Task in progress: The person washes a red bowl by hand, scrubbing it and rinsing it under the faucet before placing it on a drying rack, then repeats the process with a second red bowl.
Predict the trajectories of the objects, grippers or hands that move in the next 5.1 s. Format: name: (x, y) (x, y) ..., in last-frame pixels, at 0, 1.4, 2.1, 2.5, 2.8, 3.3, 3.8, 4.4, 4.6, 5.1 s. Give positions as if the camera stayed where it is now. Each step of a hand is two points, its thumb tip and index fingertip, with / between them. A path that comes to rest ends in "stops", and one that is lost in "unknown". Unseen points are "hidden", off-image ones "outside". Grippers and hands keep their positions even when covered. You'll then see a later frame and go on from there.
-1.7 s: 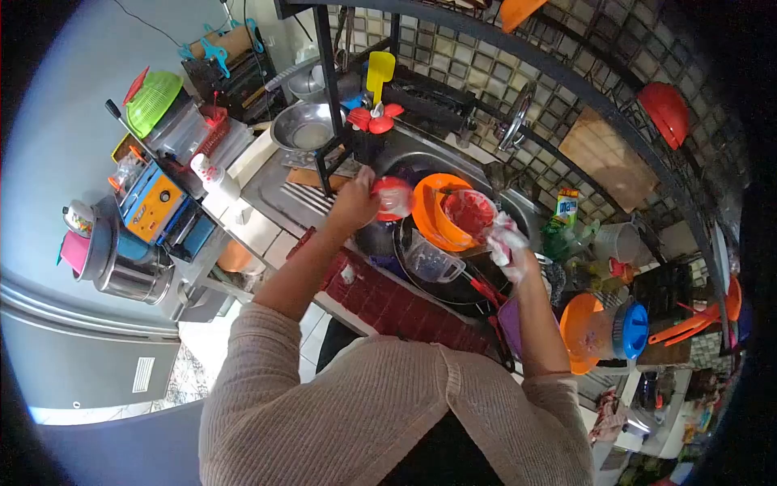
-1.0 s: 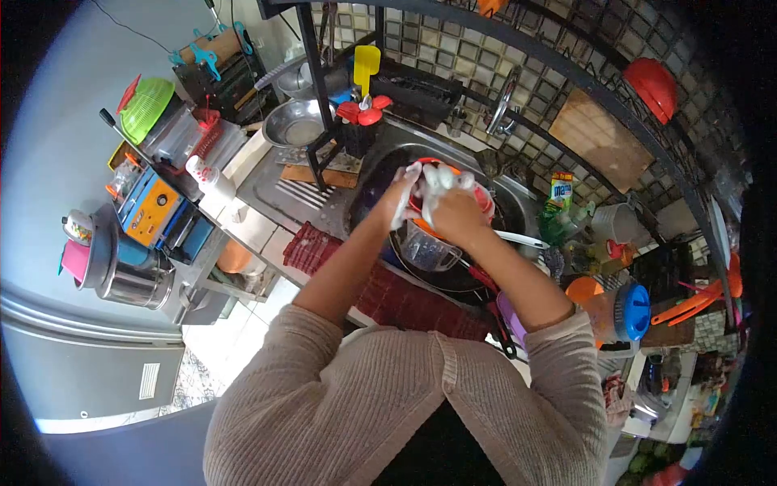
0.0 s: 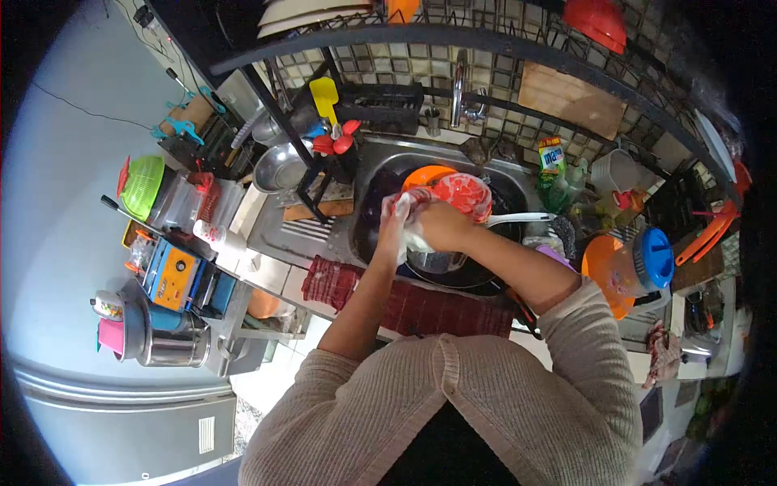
small red plastic bowl: (406, 209) (395, 214) (467, 183) (424, 177) (412, 187) (392, 216) (390, 227) (388, 232) (405, 209) (459, 166)
pink dish sponge: (413, 219) (552, 199) (564, 196) (592, 212) (587, 207) stops
left hand: (402, 195)/(409, 195) (396, 231)/(393, 214) (455, 191)/(448, 166) (415, 173)/(415, 173) (397, 178)/(408, 180) (374, 210)/(389, 209) (372, 220)/(386, 221) (371, 225)/(385, 225) (388, 209)/(398, 210) (460, 165)/(448, 166)
right hand: (417, 239)/(418, 233) (543, 177)/(543, 189) (559, 184)/(555, 181) (598, 198)/(600, 195) (514, 167)/(518, 154) (479, 114)/(485, 115) (463, 141)/(462, 125) (439, 173)/(435, 172) (422, 158)/(428, 152) (462, 122)/(464, 116)

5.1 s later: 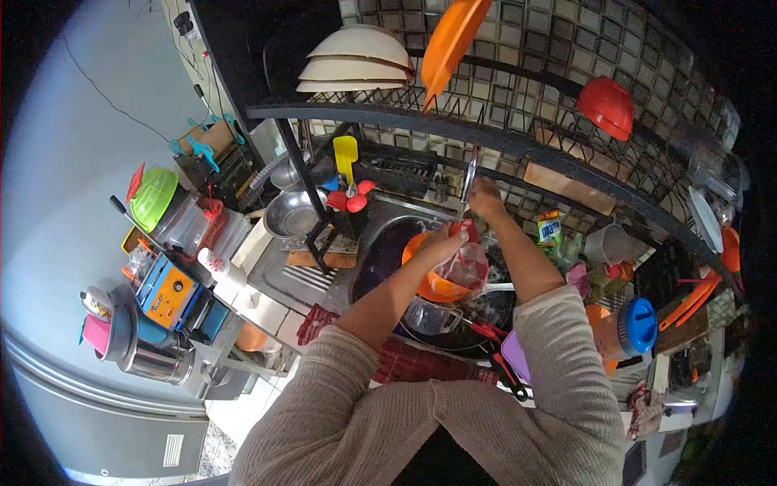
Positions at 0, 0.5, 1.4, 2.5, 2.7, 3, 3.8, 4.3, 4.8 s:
small red plastic bowl: (461, 236) (446, 238) (459, 245) (438, 230) (429, 228) (430, 239) (448, 234) (452, 226) (464, 222)
left hand: (463, 236)/(451, 234) (437, 225)/(446, 226) (457, 234)/(458, 236) (432, 224)/(449, 223) (437, 242)/(440, 243) (427, 242)/(427, 238) (428, 217)/(454, 216) (434, 207)/(453, 211) (427, 217)/(436, 212)
right hand: (469, 193)/(472, 187) (445, 231)/(444, 227) (468, 223)/(453, 238) (446, 227)/(443, 217) (425, 226)/(427, 219) (437, 225)/(436, 218) (457, 256)/(445, 227) (462, 214)/(455, 217) (463, 228)/(471, 220)

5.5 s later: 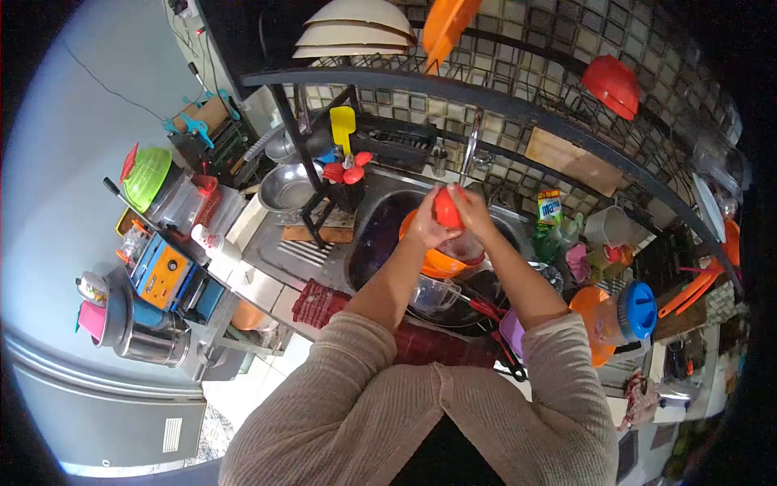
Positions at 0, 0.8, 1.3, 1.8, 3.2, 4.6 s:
small red plastic bowl: (448, 208) (461, 208) (468, 205) (445, 211) (464, 211) (433, 201)
left hand: (433, 186)/(455, 194) (455, 188)/(453, 196) (460, 191)/(458, 188) (434, 184)/(443, 190) (449, 195)/(461, 199) (430, 196)/(425, 184)
right hand: (444, 196)/(443, 201) (471, 188)/(454, 192) (495, 198)/(465, 191) (448, 208)/(453, 207) (489, 200)/(476, 201) (436, 206)/(435, 206)

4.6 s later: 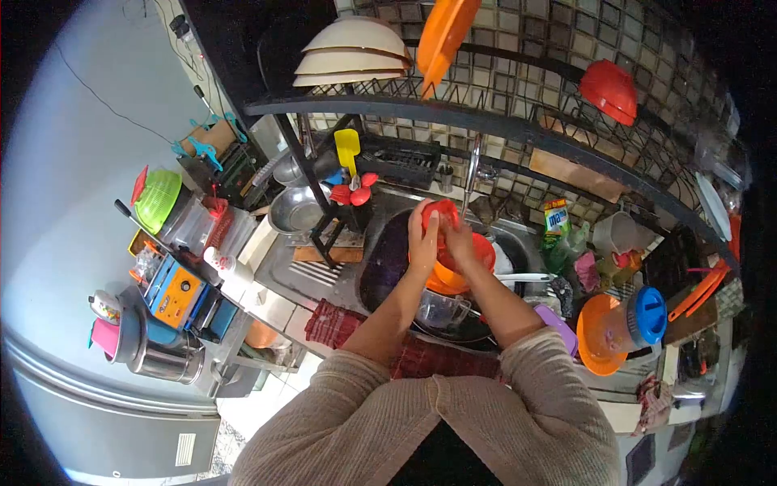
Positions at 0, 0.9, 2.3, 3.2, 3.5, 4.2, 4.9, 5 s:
small red plastic bowl: (439, 219) (487, 213) (468, 229) (478, 225) (458, 232) (450, 226) (433, 227) (431, 228)
left hand: (436, 215)/(431, 203) (467, 211)/(471, 204) (463, 222)/(461, 227) (454, 220)/(458, 219) (437, 213)/(450, 213) (443, 236)/(445, 224) (438, 231)/(439, 224) (434, 230)/(442, 227)
right hand: (443, 223)/(442, 223) (455, 219)/(450, 212) (482, 213)/(457, 223) (491, 218)/(489, 211) (461, 237)/(456, 231) (459, 228)/(458, 205) (440, 218)/(437, 204) (433, 215)/(427, 207)

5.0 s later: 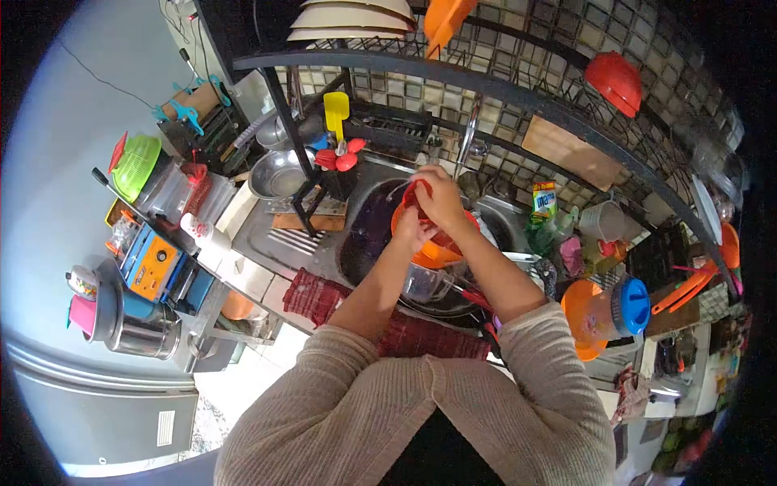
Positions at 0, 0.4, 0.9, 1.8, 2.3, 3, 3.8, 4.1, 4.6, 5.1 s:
small red plastic bowl: (419, 198) (435, 222) (446, 223) (431, 200) (453, 196) (427, 187) (439, 189) (432, 188) (447, 200) (434, 185)
left hand: (421, 201)/(429, 199) (429, 207)/(435, 206) (441, 195)/(449, 201) (405, 182)/(423, 187) (449, 192)/(446, 182) (423, 186)/(442, 183) (411, 199)/(428, 195) (414, 200)/(424, 196) (433, 165)/(449, 171) (424, 184)/(439, 177)
right hand: (422, 185)/(416, 176) (437, 175)/(425, 169) (432, 166)/(429, 167) (450, 176)/(437, 180) (476, 197)/(454, 188) (426, 206)/(421, 186) (463, 180)/(438, 187) (452, 183)/(437, 185) (440, 210)/(440, 186) (428, 189)/(437, 168)

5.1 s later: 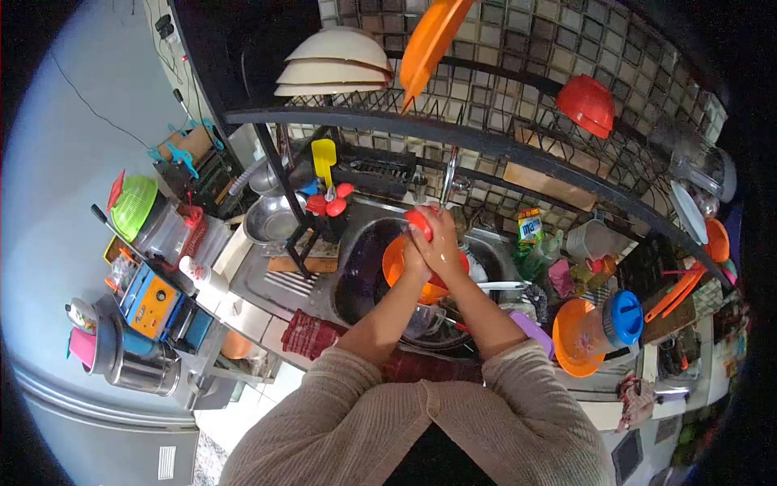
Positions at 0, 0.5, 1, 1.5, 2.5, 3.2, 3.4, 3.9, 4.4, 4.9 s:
small red plastic bowl: (420, 225) (423, 236) (428, 224) (434, 244) (426, 232) (435, 237) (419, 226) (445, 233) (421, 223) (434, 241)
left hand: (411, 224)/(424, 216) (391, 237)/(404, 242) (426, 225)/(417, 216) (422, 247)/(422, 227) (409, 219)/(416, 218) (422, 224)/(421, 213) (420, 231)/(413, 219) (427, 224)/(422, 224) (409, 229)/(420, 227) (402, 239)/(411, 240)
right hand: (414, 230)/(421, 209) (451, 222)/(435, 218) (420, 223)/(434, 212) (445, 240)/(444, 232) (437, 227)/(436, 227) (449, 222)/(442, 219) (429, 218)/(431, 205) (464, 224)/(447, 222) (420, 243)/(416, 222) (459, 228)/(439, 227)

